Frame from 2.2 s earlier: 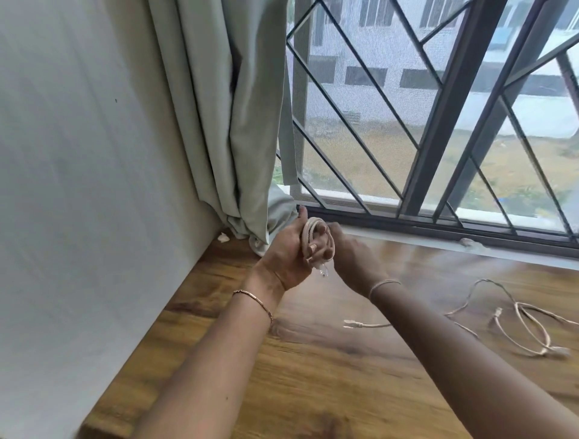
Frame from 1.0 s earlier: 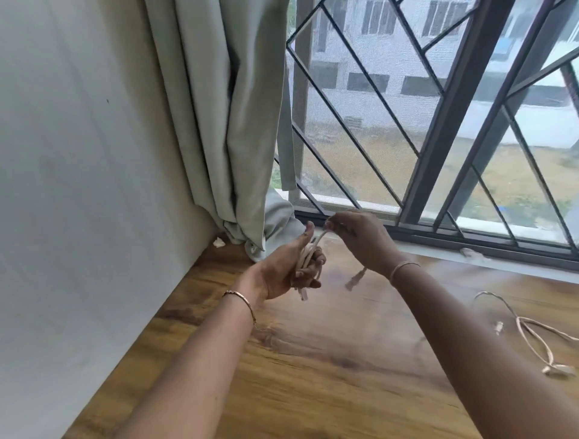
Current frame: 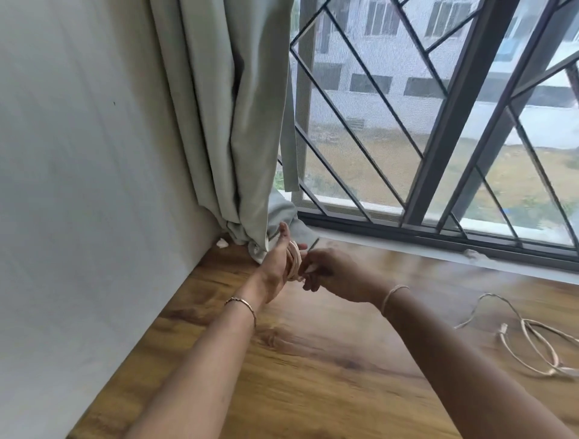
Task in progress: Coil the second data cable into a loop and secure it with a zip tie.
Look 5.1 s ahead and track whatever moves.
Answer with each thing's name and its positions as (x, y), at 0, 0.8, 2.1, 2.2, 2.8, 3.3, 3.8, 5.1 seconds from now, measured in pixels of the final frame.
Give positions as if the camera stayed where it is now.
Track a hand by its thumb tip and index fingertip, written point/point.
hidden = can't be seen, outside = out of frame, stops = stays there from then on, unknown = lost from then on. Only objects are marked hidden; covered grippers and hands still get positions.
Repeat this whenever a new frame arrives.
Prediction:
white data cable: (294, 260) (308, 276) (332, 280) (337, 282) (369, 293) (398, 318) (466, 361) outside
left hand: (284, 222)/(312, 251) (292, 223)/(334, 261) (328, 253)/(324, 260) (333, 254)/(328, 260) (387, 265)/(365, 273) (411, 290)/(395, 300) (476, 332)/(466, 348) outside
right hand: (320, 275)/(304, 277) (303, 248)/(305, 247) (344, 262)/(348, 262) (350, 261)/(355, 268) (366, 306)/(367, 297) (393, 327)/(410, 312) (483, 353)/(490, 347) outside

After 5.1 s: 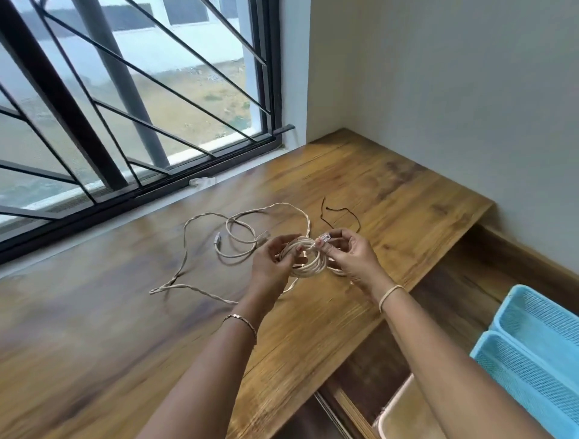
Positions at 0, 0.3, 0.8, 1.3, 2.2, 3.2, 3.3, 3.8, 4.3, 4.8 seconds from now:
white data cable: (305, 257) (309, 254) (310, 253) (304, 256) (308, 263) (210, 265) (185, 271) (72, 314) (12, 345) (17, 340)
black zip tie: (346, 210) (346, 210) (351, 209) (379, 219) (366, 246) hidden hidden (126, 248) (88, 279) (88, 278)
left hand: (300, 249)/(300, 238) (306, 246)/(305, 235) (306, 246)/(305, 234) (300, 248)/(299, 238) (304, 254)/(303, 243) (200, 257)/(195, 255) (174, 262)/(169, 261) (67, 295)/(63, 298) (14, 325)/(6, 322) (26, 326)/(15, 323)
right hand: (316, 243)/(321, 238) (323, 243)/(322, 241) (360, 238)/(355, 236) (370, 236)/(360, 238) (370, 249)/(376, 247) (224, 249)/(209, 248) (197, 248)/(182, 250) (73, 305)/(55, 308) outside (7, 334)/outside

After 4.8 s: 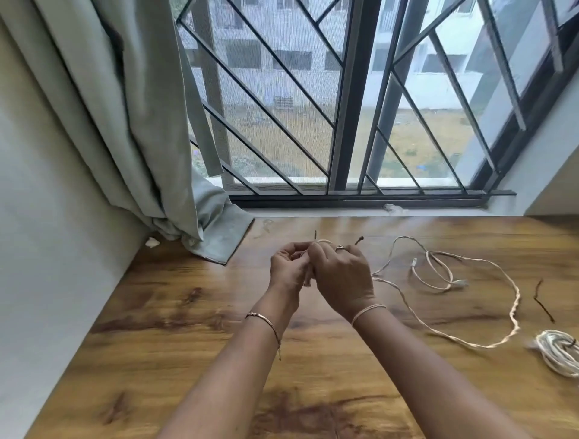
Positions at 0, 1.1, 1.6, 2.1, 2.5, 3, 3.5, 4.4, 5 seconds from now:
white data cable: (310, 261) (296, 255) (288, 258) (294, 263) (294, 266) (298, 269) (300, 274) (298, 269) (295, 274)
black zip tie: (353, 244) (311, 235) (294, 245) (298, 260) (301, 264) (303, 268) (307, 269) (305, 263) (304, 271)
left hand: (316, 255)/(316, 250) (290, 240)/(286, 236) (283, 242)/(279, 237) (293, 245)/(290, 241) (294, 246)/(290, 243) (297, 249)/(294, 246) (299, 252)/(295, 251) (299, 247)/(294, 245) (296, 254)/(293, 252)
right hand: (319, 254)/(315, 254) (328, 217)/(339, 211) (294, 225)/(298, 222) (291, 231)/(290, 231) (291, 234)/(291, 234) (292, 242)/(295, 240) (295, 245)/(296, 245) (297, 243)/(296, 239) (296, 254)/(296, 249)

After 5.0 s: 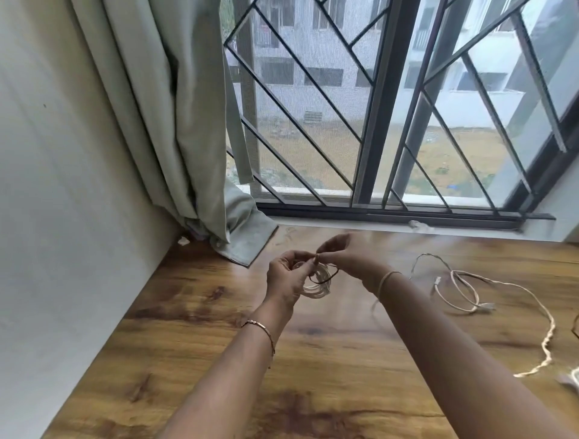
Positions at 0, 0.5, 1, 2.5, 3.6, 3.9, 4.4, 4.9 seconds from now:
white data cable: (315, 280) (321, 276) (325, 275) (322, 281) (325, 286) (324, 290) (316, 287) (324, 282)
black zip tie: (324, 278) (318, 254) (321, 251) (325, 255) (333, 242) (331, 247) (318, 253) (329, 234)
left hand: (317, 261)/(314, 259) (318, 255)/(317, 255) (324, 255)/(325, 251) (320, 255)/(321, 257) (326, 265)/(325, 261) (328, 269)/(326, 266) (316, 261)/(313, 262) (326, 258)/(325, 260)
right hand: (317, 261)/(317, 256) (324, 245)/(318, 246) (324, 250)/(327, 240) (328, 254)/(322, 249) (347, 214)/(345, 213) (346, 227)/(343, 228) (313, 253)/(313, 252) (320, 241)/(322, 243)

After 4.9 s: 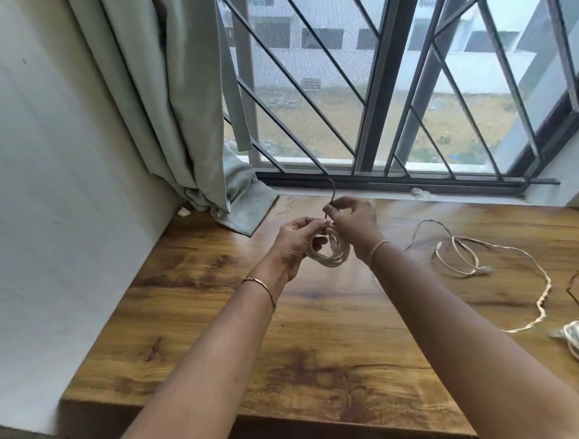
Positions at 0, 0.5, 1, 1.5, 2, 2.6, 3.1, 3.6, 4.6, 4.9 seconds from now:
white data cable: (327, 246) (333, 244) (334, 249) (327, 243) (323, 240) (323, 241) (327, 244) (321, 242) (345, 261) (355, 271)
black zip tie: (332, 199) (335, 200) (339, 204) (325, 224) (326, 239) (326, 239) (330, 238) (320, 227) (351, 228) (361, 232)
left hand: (329, 223)/(329, 225) (331, 231)/(332, 227) (334, 241)/(333, 231) (327, 234)/(322, 225) (323, 227)/(312, 220) (326, 229)/(325, 220) (328, 231)/(325, 224) (324, 228)/(322, 224) (344, 248)/(345, 245) (354, 261)/(355, 254)
right hand: (323, 206)/(325, 208) (326, 208)/(329, 212) (332, 224)/(337, 217) (327, 219)/(324, 230) (327, 240)/(322, 237) (324, 249)/(316, 238) (330, 250)/(327, 235) (317, 244)/(327, 219) (348, 229)/(347, 235) (355, 238)/(356, 243)

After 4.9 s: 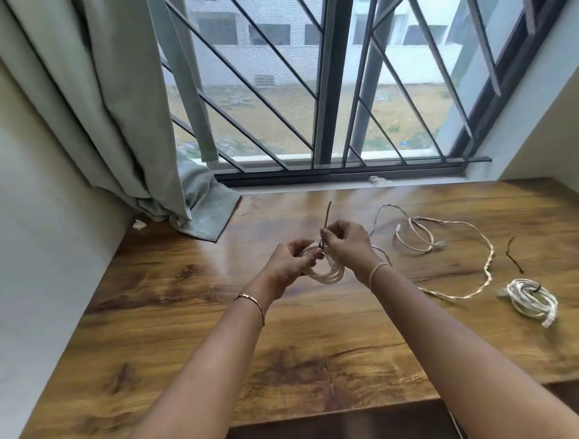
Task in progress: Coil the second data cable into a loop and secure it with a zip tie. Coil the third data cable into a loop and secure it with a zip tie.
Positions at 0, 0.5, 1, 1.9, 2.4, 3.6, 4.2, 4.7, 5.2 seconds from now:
white data cable: (324, 262) (336, 271) (390, 287) outside outside (573, 301) stops
black zip tie: (326, 224) (335, 240) (380, 253) outside outside (575, 298) stops
left hand: (322, 253)/(322, 247) (333, 258)/(333, 254) (388, 273)/(387, 276) (556, 295)/(557, 295) (547, 275)/(549, 272) (541, 267)/(553, 266) (523, 259)/(530, 258) (442, 246)/(448, 243) (382, 252)/(384, 246)
right hand: (320, 230)/(322, 236) (331, 244)/(334, 242) (391, 260)/(384, 268) outside outside outside outside (472, 265)/(462, 260) (410, 276)/(404, 263)

